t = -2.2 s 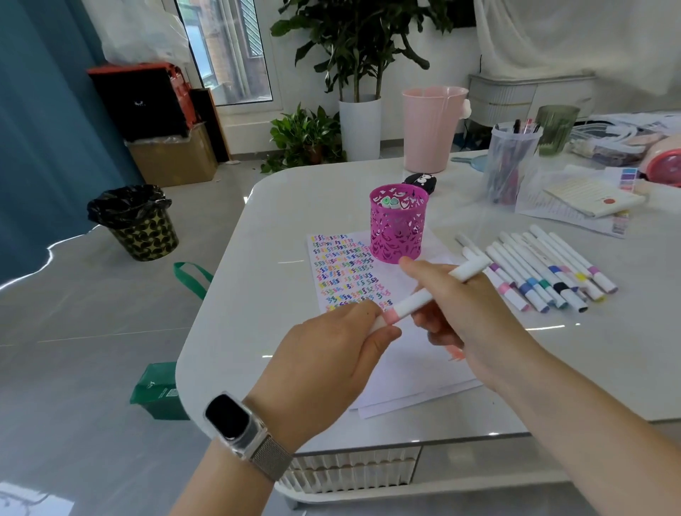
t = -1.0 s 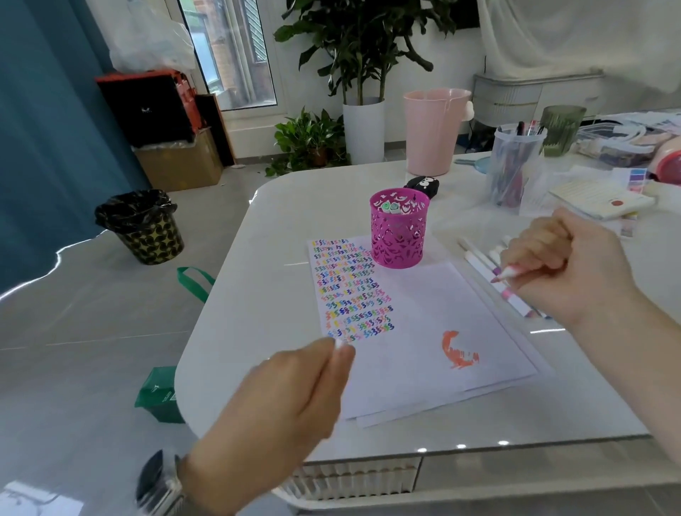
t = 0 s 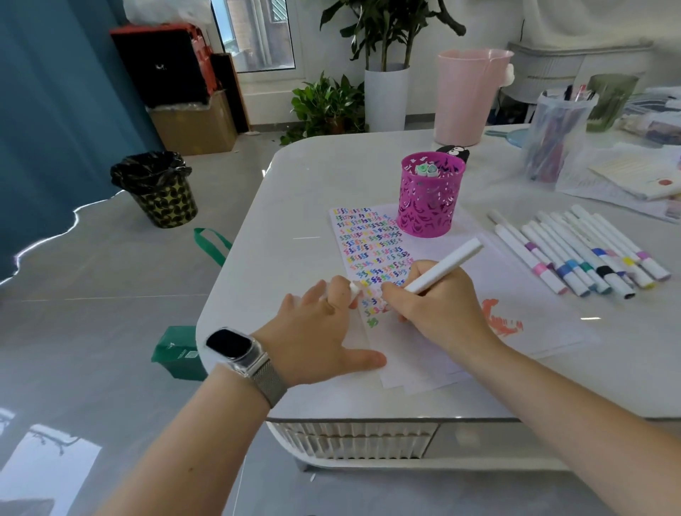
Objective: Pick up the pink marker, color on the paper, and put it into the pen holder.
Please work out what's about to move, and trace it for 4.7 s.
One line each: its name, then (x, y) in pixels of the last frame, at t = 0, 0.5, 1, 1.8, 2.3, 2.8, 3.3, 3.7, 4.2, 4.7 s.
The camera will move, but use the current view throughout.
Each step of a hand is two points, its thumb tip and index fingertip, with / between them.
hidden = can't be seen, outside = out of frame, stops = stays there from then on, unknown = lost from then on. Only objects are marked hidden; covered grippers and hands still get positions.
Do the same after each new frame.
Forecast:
white marker with coral pink band: (436, 272) (429, 276) (426, 277) (493, 237) (449, 254) (440, 270) (429, 222) (413, 265) (528, 131) (432, 168)
left hand: (388, 352)/(360, 299) (389, 353)/(358, 292) (389, 355)/(356, 303) (371, 259)/(366, 273) (398, 267)/(385, 271) (388, 276)/(392, 282) (395, 242)/(393, 273) (402, 255)/(393, 264) (356, 311)/(363, 277) (358, 305)/(369, 288)
right hand: (382, 285)/(414, 300) (379, 288)/(411, 300) (379, 297)/(409, 306) (466, 214)/(439, 229) (432, 241)/(421, 256) (420, 246)/(426, 271) (454, 207)/(495, 152) (411, 266)/(391, 243) (522, 130)/(582, 78) (482, 168)/(484, 130)

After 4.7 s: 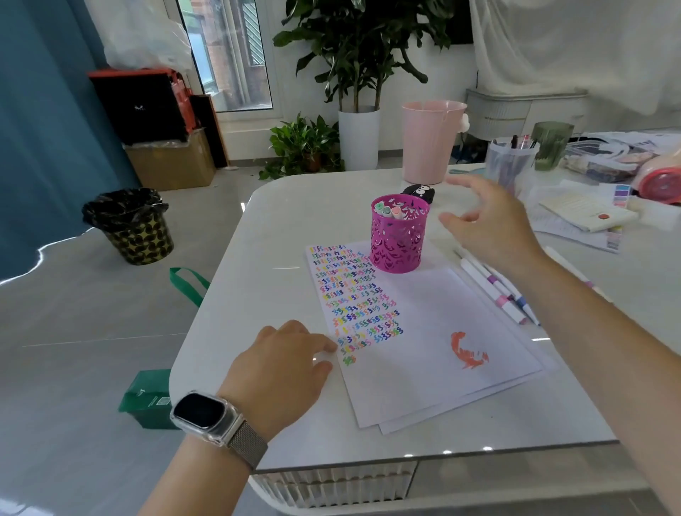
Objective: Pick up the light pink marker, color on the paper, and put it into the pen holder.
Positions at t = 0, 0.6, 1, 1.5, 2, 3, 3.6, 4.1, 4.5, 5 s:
white marker with light pink band: (492, 290) (479, 283) (463, 253) (425, 297) (430, 341) (451, 287) (402, 321) (398, 324) (393, 325) (404, 318)
left hand: (333, 346)/(344, 328) (317, 338)/(309, 308) (352, 330)/(345, 294) (384, 326)/(364, 341) (426, 351)/(398, 367) (330, 304)/(308, 350) (360, 374)/(315, 385) (356, 380)/(308, 392) stops
right hand: (442, 212)/(441, 179) (487, 296)/(510, 301) (436, 260)/(439, 270) (382, 283)/(394, 312) (439, 247)/(469, 288) (436, 257)/(431, 273) (351, 325)/(385, 335) (360, 333)/(390, 339) (358, 336)/(388, 341) (361, 320)/(388, 332)

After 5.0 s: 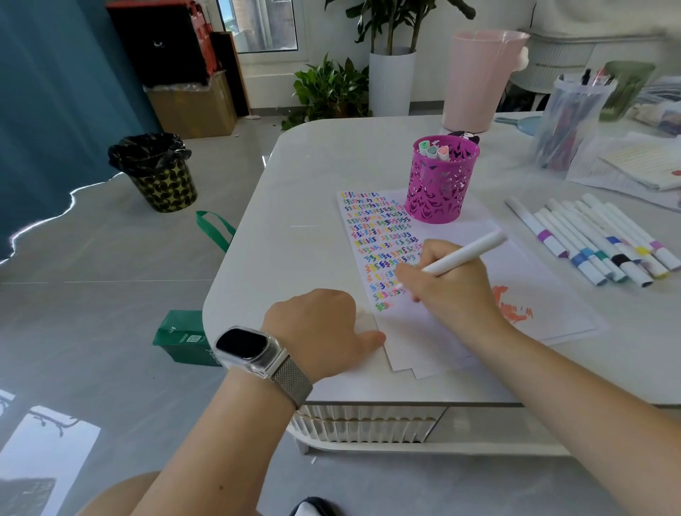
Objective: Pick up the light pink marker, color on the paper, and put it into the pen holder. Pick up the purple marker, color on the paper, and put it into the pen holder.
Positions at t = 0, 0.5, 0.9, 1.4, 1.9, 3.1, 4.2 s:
white marker with light pink band: (452, 261) (504, 211) (469, 224) (453, 232) (452, 262) (559, 97) (436, 144)
left hand: (386, 323)/(342, 330) (381, 241)/(378, 251) (382, 249)/(383, 255) (389, 260)/(397, 264) (385, 277)/(394, 286) (403, 320)/(369, 256) (403, 329)/(372, 265)
right hand: (396, 266)/(427, 279) (473, 196)/(455, 214) (431, 219)/(427, 237) (418, 223)/(414, 244) (412, 250)/(420, 273) (574, 92)/(594, 70) (542, 253)/(552, 247)

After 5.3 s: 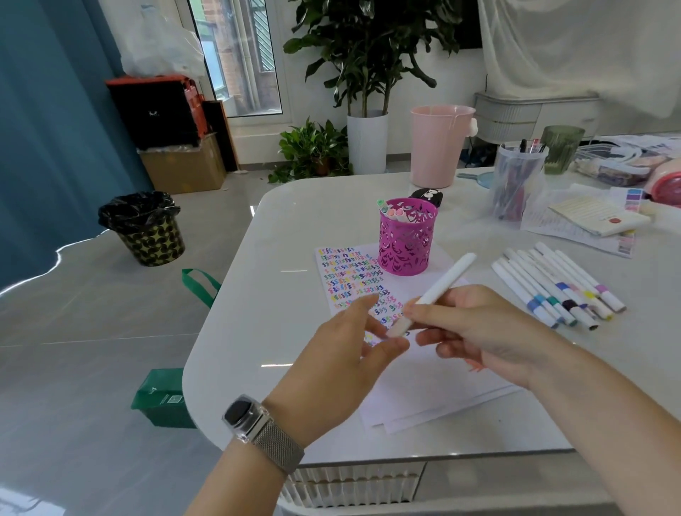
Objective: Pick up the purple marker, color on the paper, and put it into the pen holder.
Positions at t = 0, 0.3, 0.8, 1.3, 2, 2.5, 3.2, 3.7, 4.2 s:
white marker with purple band: (432, 295) (436, 313) (451, 329) (450, 342) (456, 320) (474, 274) (423, 321) (415, 324) (415, 324)
left hand: (404, 333)/(389, 287) (405, 334)/(389, 350) (435, 372)/(402, 373) (449, 350)/(423, 392) (448, 331)/(430, 381) (359, 319)/(361, 352) (366, 385)/(324, 374) stops
right hand: (398, 311)/(401, 315) (398, 282)/(402, 309) (454, 266)/(478, 298) (467, 248)/(500, 289) (474, 241)/(513, 268) (487, 241)/(453, 269) (372, 324)/(403, 340) (363, 328)/(394, 343) (371, 335)/(402, 345)

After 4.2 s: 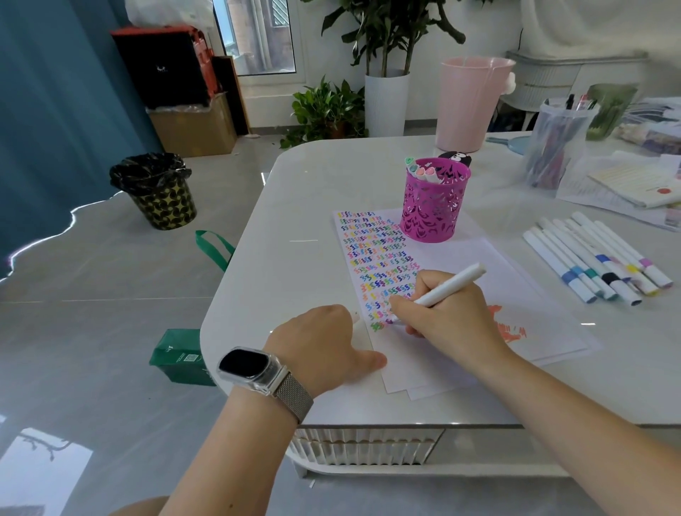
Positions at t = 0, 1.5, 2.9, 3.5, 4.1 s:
white marker with purple band: (442, 291) (461, 259) (435, 287) (453, 261) (405, 279)
left hand: (386, 352)/(344, 340) (399, 281)/(407, 275) (403, 300)/(414, 216) (404, 268)/(425, 227) (388, 251)/(387, 228)
right hand: (394, 301)/(428, 312) (431, 239)/(459, 264) (395, 274)/(424, 287) (401, 245)/(403, 272) (388, 284)/(381, 270)

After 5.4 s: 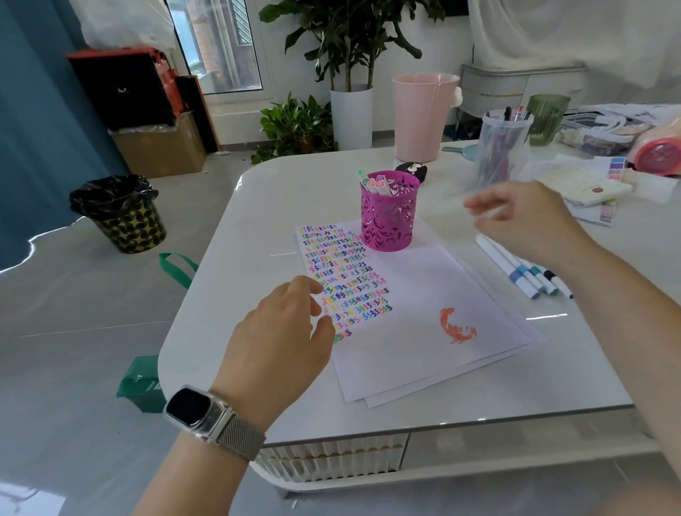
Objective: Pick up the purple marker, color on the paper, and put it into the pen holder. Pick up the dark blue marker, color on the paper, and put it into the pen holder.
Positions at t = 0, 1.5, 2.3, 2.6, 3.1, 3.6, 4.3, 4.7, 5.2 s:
white marker with dark blue band: (507, 266) (405, 257) (407, 305) (416, 302) (413, 300) (409, 306) (504, 238) (428, 242) (402, 276)
left hand: (330, 307)/(325, 282) (375, 292)/(381, 308) (417, 325)/(380, 354) (427, 316)/(391, 349) (418, 320)/(401, 313) (413, 314)/(396, 367) (384, 376)/(359, 399) (350, 302)/(346, 330) (295, 309)/(271, 349)
right hand: (480, 219)/(463, 202) (387, 248)/(399, 266) (438, 191)/(457, 253) (433, 193)/(463, 247) (446, 195)/(466, 253) (411, 193)/(463, 240) (516, 176)/(558, 200) (437, 203)/(406, 239) (351, 281)/(390, 297)

